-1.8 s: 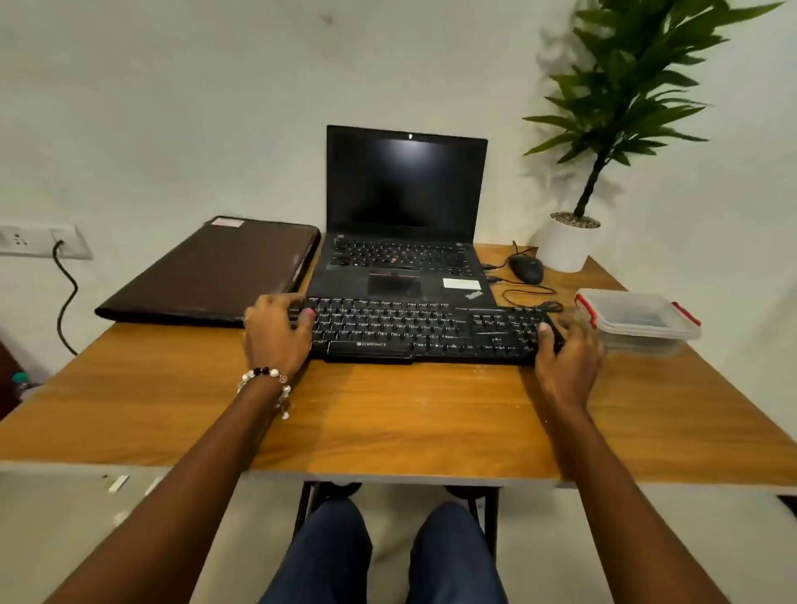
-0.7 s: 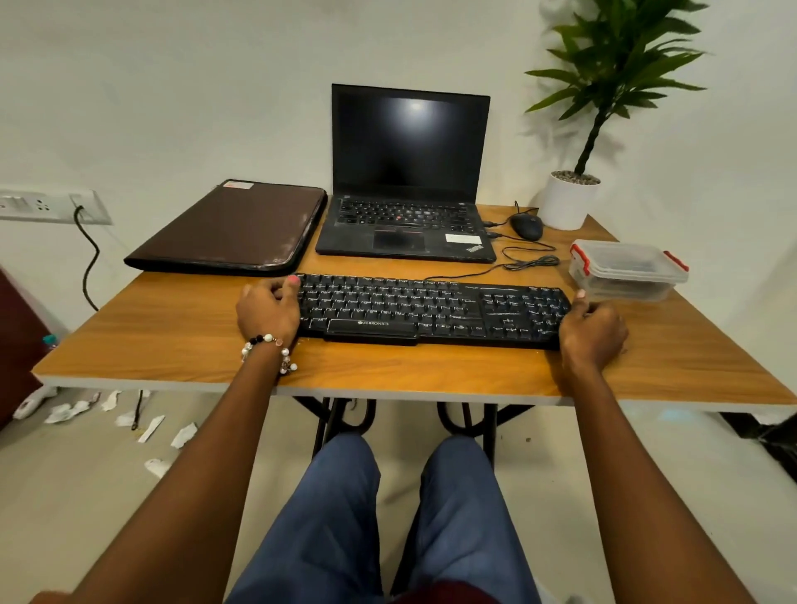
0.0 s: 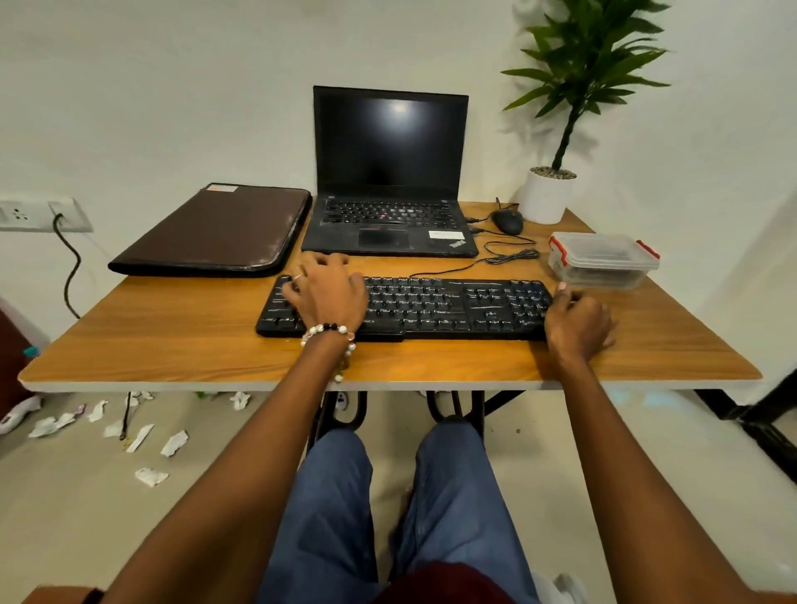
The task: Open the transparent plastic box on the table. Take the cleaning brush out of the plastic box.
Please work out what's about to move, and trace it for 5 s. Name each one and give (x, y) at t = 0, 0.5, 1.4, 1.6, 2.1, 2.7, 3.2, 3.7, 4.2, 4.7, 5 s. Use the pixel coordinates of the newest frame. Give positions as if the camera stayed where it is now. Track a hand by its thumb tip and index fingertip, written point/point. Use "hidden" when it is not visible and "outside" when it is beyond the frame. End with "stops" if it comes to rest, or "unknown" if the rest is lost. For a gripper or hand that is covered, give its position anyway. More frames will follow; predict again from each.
transparent plastic box lid: (603, 249) (603, 249) (603, 249) (603, 249) (612, 238) (641, 319) (624, 329) stops
black cleaning brush: hidden hidden hidden hidden hidden (606, 251) (606, 251) (591, 255) (603, 212) (497, 241) (414, 250)
left hand: (351, 272)/(341, 261) (535, 242)/(536, 245) (556, 251)/(555, 260) (555, 235)/(547, 249) (582, 234)/(571, 231) (593, 312)/(603, 305) (573, 263)/(574, 252) (553, 261)/(566, 253) (541, 244)/(549, 235) (409, 237)/(420, 234) (317, 252)/(325, 246)
right hand: (569, 285)/(568, 298) (664, 231)/(657, 238) (660, 247)/(660, 263) (655, 236)/(655, 257) (669, 221)/(665, 241) (683, 298)/(687, 297) (632, 243)/(630, 236) (591, 268)/(585, 252) (605, 201)/(578, 203) (495, 219)/(480, 234) (405, 251)/(403, 247)

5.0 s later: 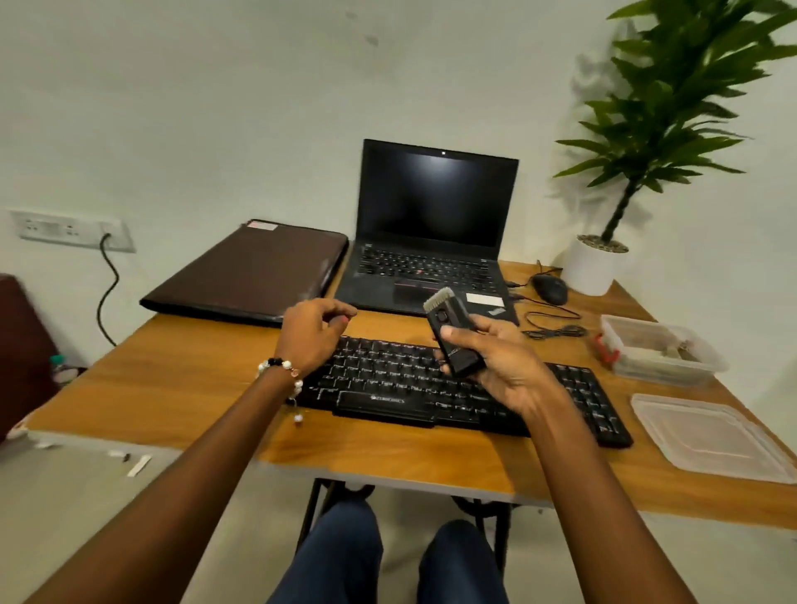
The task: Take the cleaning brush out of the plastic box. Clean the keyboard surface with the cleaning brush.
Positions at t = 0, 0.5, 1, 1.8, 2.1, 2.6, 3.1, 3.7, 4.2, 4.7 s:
black cleaning brush: (453, 333) (367, 290) (327, 297) (341, 299) (344, 299) (342, 305) (349, 305) (353, 307) (373, 302) (379, 310)
left hand: (346, 316)/(356, 310) (288, 328)/(299, 316) (299, 331)/(297, 302) (300, 332)/(301, 309) (301, 331)/(305, 316) stops
right hand: (442, 331)/(439, 322) (354, 300)/(369, 286) (314, 299)/(331, 294) (326, 301)/(343, 295) (328, 300)/(345, 292) (330, 304)/(347, 297) (337, 303)/(354, 296) (344, 304)/(362, 298) (360, 306)/(378, 295) (368, 307)/(386, 299)

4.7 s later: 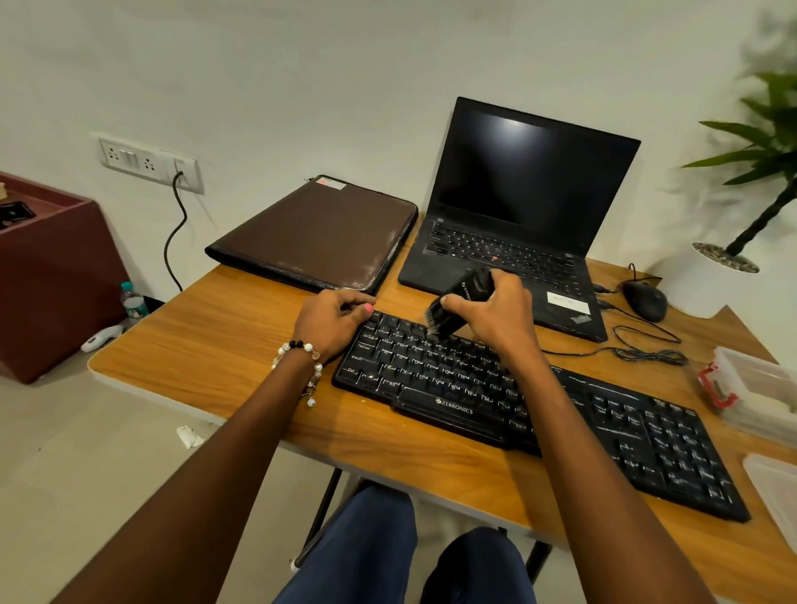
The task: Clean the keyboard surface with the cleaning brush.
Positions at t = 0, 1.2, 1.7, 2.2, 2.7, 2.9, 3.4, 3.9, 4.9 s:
black cleaning brush: (460, 303) (411, 291) (399, 280) (412, 281) (399, 277) (394, 290) (397, 292) (402, 292) (418, 294)
right hand: (446, 296)/(467, 290) (395, 302)/(407, 288) (386, 293)/(402, 280) (395, 285)/(409, 283) (383, 271)/(400, 282) (379, 285)/(395, 297) (380, 292)/(399, 296) (384, 294)/(404, 294) (401, 287)/(421, 305)

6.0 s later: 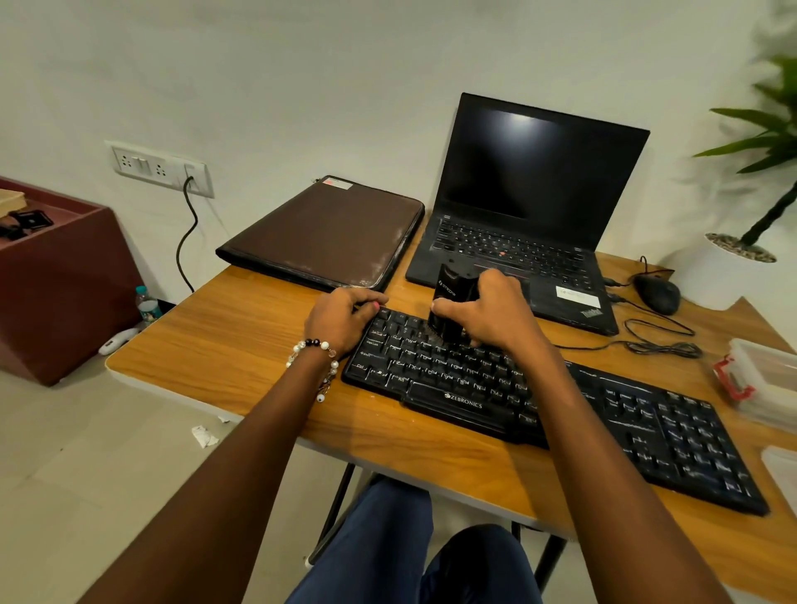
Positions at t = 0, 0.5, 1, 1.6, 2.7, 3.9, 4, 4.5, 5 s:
black cleaning brush: (452, 300) (457, 306) (465, 306) (461, 294) (403, 282) (443, 287) (442, 294) (456, 303) (410, 284)
right hand: (433, 303)/(456, 306) (441, 301)/(460, 308) (449, 296)/(473, 307) (444, 282)/(466, 304) (389, 272)/(410, 292) (425, 272)/(452, 294) (426, 280)/(451, 306) (441, 292)/(467, 308) (394, 271)/(415, 291)

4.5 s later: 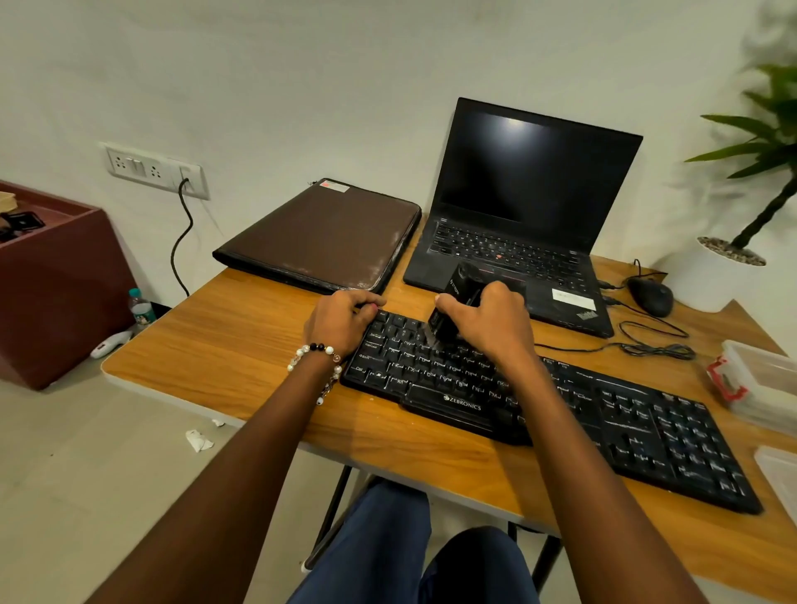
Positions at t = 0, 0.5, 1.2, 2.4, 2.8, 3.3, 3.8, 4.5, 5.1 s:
black cleaning brush: (455, 305) (409, 286) (401, 303) (424, 305) (432, 310) (442, 317) (452, 317) stops
right hand: (439, 295)/(465, 311) (393, 273)/(414, 294) (381, 287)/(408, 299) (403, 297)/(432, 307) (409, 313)/(436, 309) (417, 327)/(443, 313) (428, 324)/(451, 311) (428, 313)/(462, 329) (433, 316)/(464, 326)

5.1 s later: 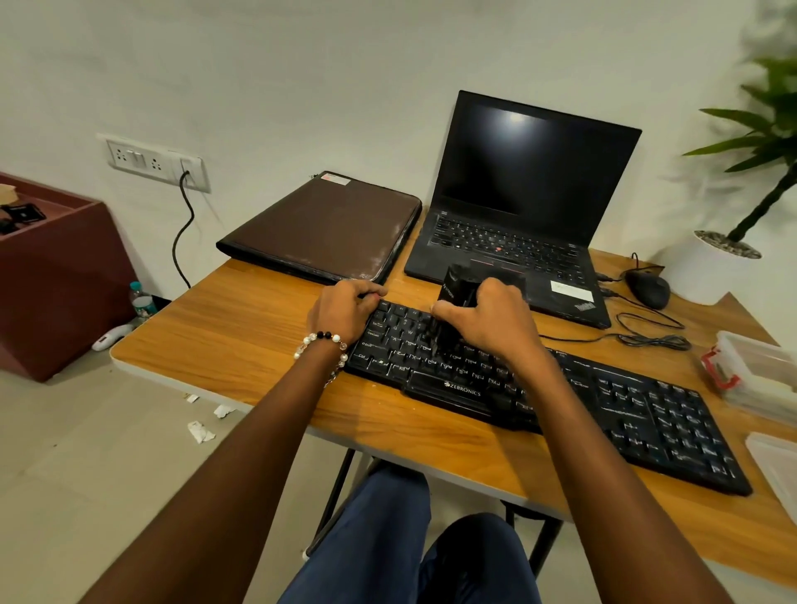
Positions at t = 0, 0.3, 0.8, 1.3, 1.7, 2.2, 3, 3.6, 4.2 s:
black cleaning brush: (453, 306) (439, 293) (437, 293) (417, 288) (423, 282) (406, 282) (396, 295) (396, 288) (412, 307)
right hand: (433, 304)/(464, 314) (421, 278)/(449, 299) (419, 284)/(449, 306) (399, 277)/(431, 300) (406, 270)/(439, 289) (387, 269)/(420, 292) (379, 291)/(415, 307) (377, 284)/(410, 306) (393, 304)/(423, 320)

